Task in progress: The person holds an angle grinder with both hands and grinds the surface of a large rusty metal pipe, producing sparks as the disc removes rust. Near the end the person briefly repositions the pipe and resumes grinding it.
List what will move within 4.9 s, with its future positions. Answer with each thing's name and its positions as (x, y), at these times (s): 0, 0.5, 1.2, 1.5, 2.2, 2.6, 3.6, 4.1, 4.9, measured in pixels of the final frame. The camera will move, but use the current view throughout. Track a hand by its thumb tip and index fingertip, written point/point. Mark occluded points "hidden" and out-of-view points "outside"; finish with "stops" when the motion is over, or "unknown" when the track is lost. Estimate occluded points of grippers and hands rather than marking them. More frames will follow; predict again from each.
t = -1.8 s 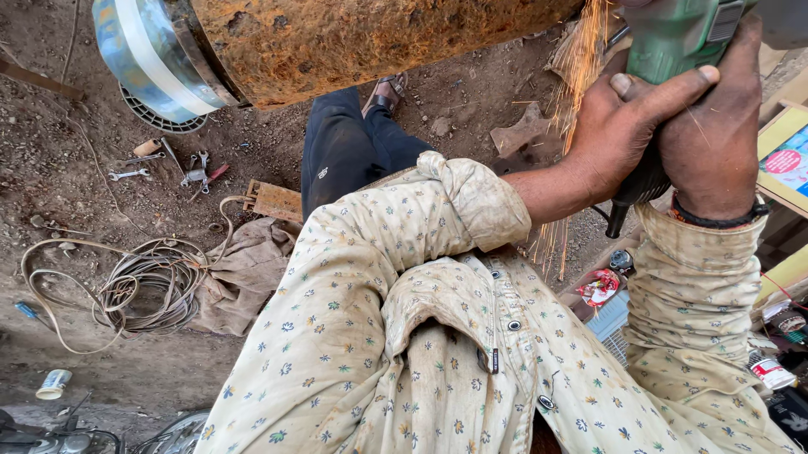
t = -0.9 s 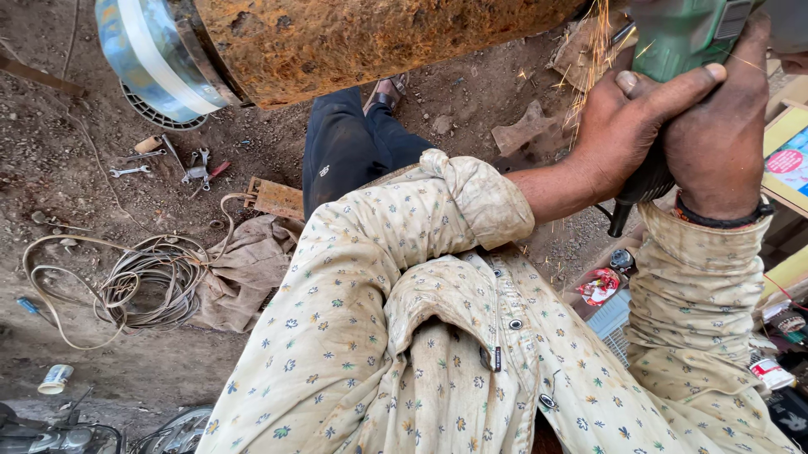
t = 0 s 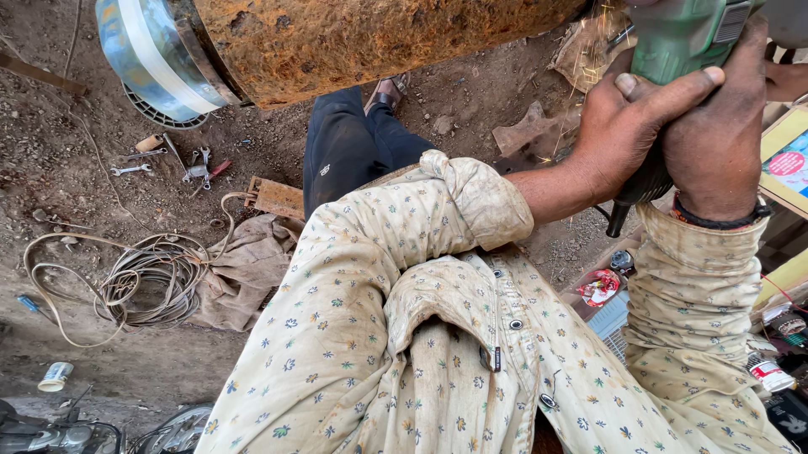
left hand: (698, 89)/(698, 78) (700, 84)/(699, 77) (708, 77)/(702, 68) (706, 79)/(701, 72) (709, 75)/(705, 66) (707, 73)/(699, 64) (705, 77)/(695, 73) (701, 79)/(687, 65) (702, 78)/(683, 61)
right hand: (640, 108)/(726, 32) (639, 108)/(734, 26) (644, 106)/(739, 27) (647, 101)/(744, 22) (653, 100)/(753, 18) (653, 100)/(746, 22) (647, 102)/(739, 24) (649, 103)/(740, 30) (643, 102)/(732, 23)

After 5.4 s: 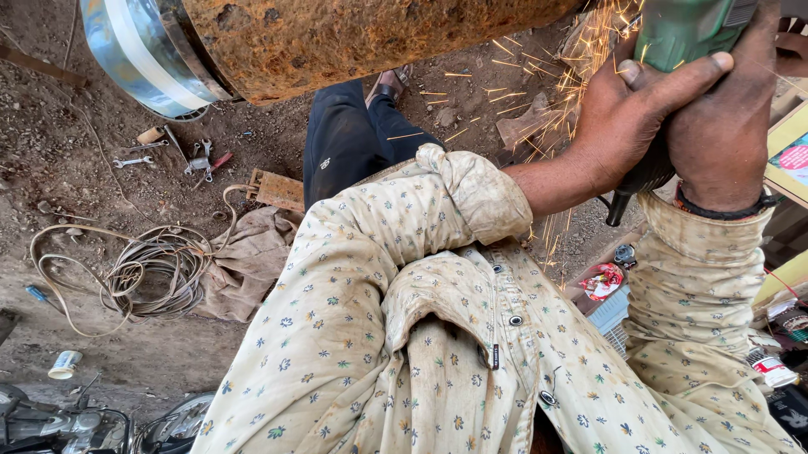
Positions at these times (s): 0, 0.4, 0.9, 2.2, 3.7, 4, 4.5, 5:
left hand: (709, 73)/(698, 64) (708, 71)/(699, 61) (713, 66)/(707, 54) (703, 78)/(693, 67) (702, 82)/(691, 56) (702, 78)/(693, 41) (701, 81)/(689, 47) (719, 58)/(717, 78)
right hand: (649, 97)/(735, 18) (649, 92)/(727, 12) (652, 90)/(736, 8) (645, 101)/(728, 21) (631, 85)/(736, 19) (631, 84)/(722, 19) (632, 91)/(722, 20) (640, 71)/outside

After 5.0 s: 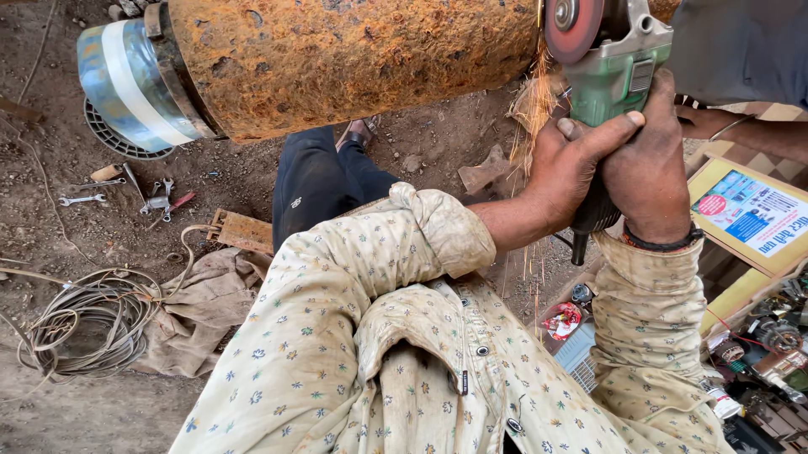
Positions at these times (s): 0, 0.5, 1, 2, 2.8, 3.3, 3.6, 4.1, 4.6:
green angle grinder: (606, 101) (605, 93) (613, 90) (611, 90) (615, 89) (613, 88) (617, 89) (615, 90) (607, 89)
left hand: (631, 119)/(632, 134) (625, 115)/(628, 123) (633, 111)/(638, 116) (636, 107)/(639, 123) (641, 105)/(646, 121) (641, 102)/(641, 130) (642, 107)/(643, 119) (640, 109)/(645, 121) (636, 104)/(639, 128)
right hand: (573, 127)/(653, 75) (572, 125)/(644, 74) (582, 118)/(653, 68) (577, 116)/(645, 70) (587, 115)/(651, 74) (583, 117)/(656, 65) (587, 118)/(654, 70) (586, 118)/(655, 68) (579, 118)/(633, 73)

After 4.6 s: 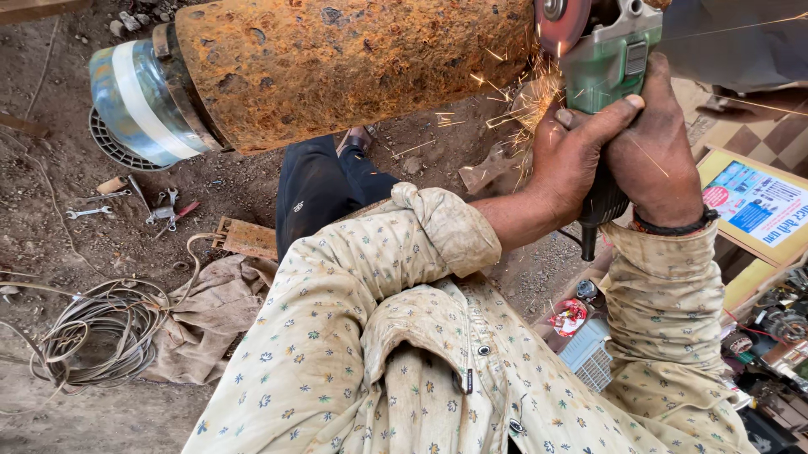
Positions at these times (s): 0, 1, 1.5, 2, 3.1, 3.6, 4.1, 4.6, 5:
left hand: (630, 102)/(634, 125) (626, 117)/(611, 102) (618, 118)/(619, 122) (615, 112)/(605, 109) (611, 110)/(611, 110) (615, 105)/(612, 131) (608, 113)/(608, 130) (615, 107)/(616, 125) (613, 108)/(617, 123)
right hand: (575, 117)/(626, 72) (573, 124)/(636, 73) (568, 123)/(628, 76) (562, 123)/(621, 63) (557, 120)/(631, 53) (577, 110)/(650, 39) (568, 110)/(629, 61) (558, 116)/(630, 49) (564, 117)/(621, 58)

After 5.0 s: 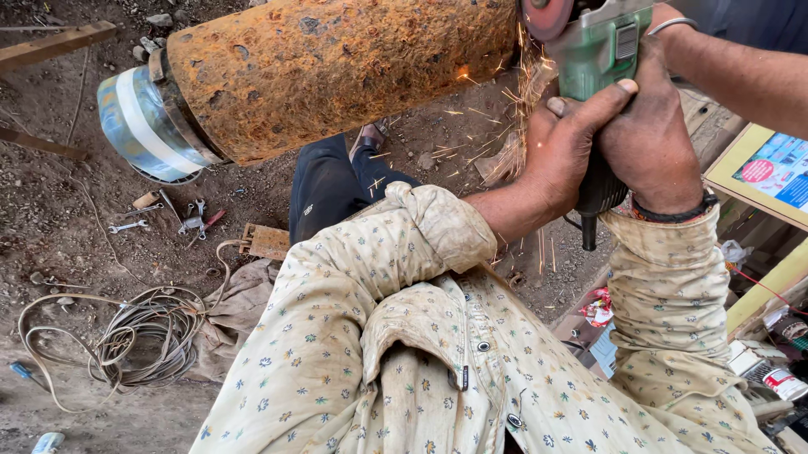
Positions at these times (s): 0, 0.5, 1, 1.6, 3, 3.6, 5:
green angle grinder: (595, 74) (596, 72) (596, 71) (583, 73) (570, 85) (577, 84) (598, 84)
left hand: (616, 89)/(624, 104) (624, 86)/(627, 111) (622, 84)/(627, 91) (602, 92)/(601, 108) (585, 97)/(578, 101) (595, 97)/(590, 107) (619, 96)/(623, 115)
right hand: (564, 103)/(621, 35) (569, 97)/(626, 27) (570, 96)/(624, 25) (560, 97)/(616, 37) (542, 111)/(612, 26) (545, 106)/(619, 32) (564, 106)/(620, 46)

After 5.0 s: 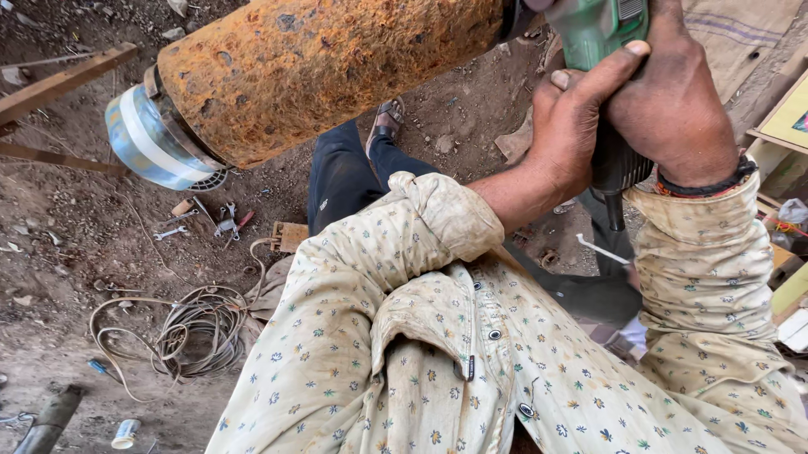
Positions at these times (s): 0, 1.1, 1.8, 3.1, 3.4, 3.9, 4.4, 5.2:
green angle grinder: (601, 45) (600, 40) (593, 35) (599, 26) (592, 28) (596, 32) (600, 37) (599, 46)
left hand: (626, 55)/(634, 76) (626, 51)/(637, 71) (622, 48)/(635, 70) (624, 41)/(636, 51) (617, 39)/(629, 54) (622, 36)/(619, 77) (627, 44)/(635, 67) (625, 55)/(631, 84)
right hand: (564, 74)/outside (572, 71)/outside (581, 44)/outside (568, 67)/(597, 14) (573, 50)/outside (585, 48)/outside (586, 46)/outside (583, 64)/outside

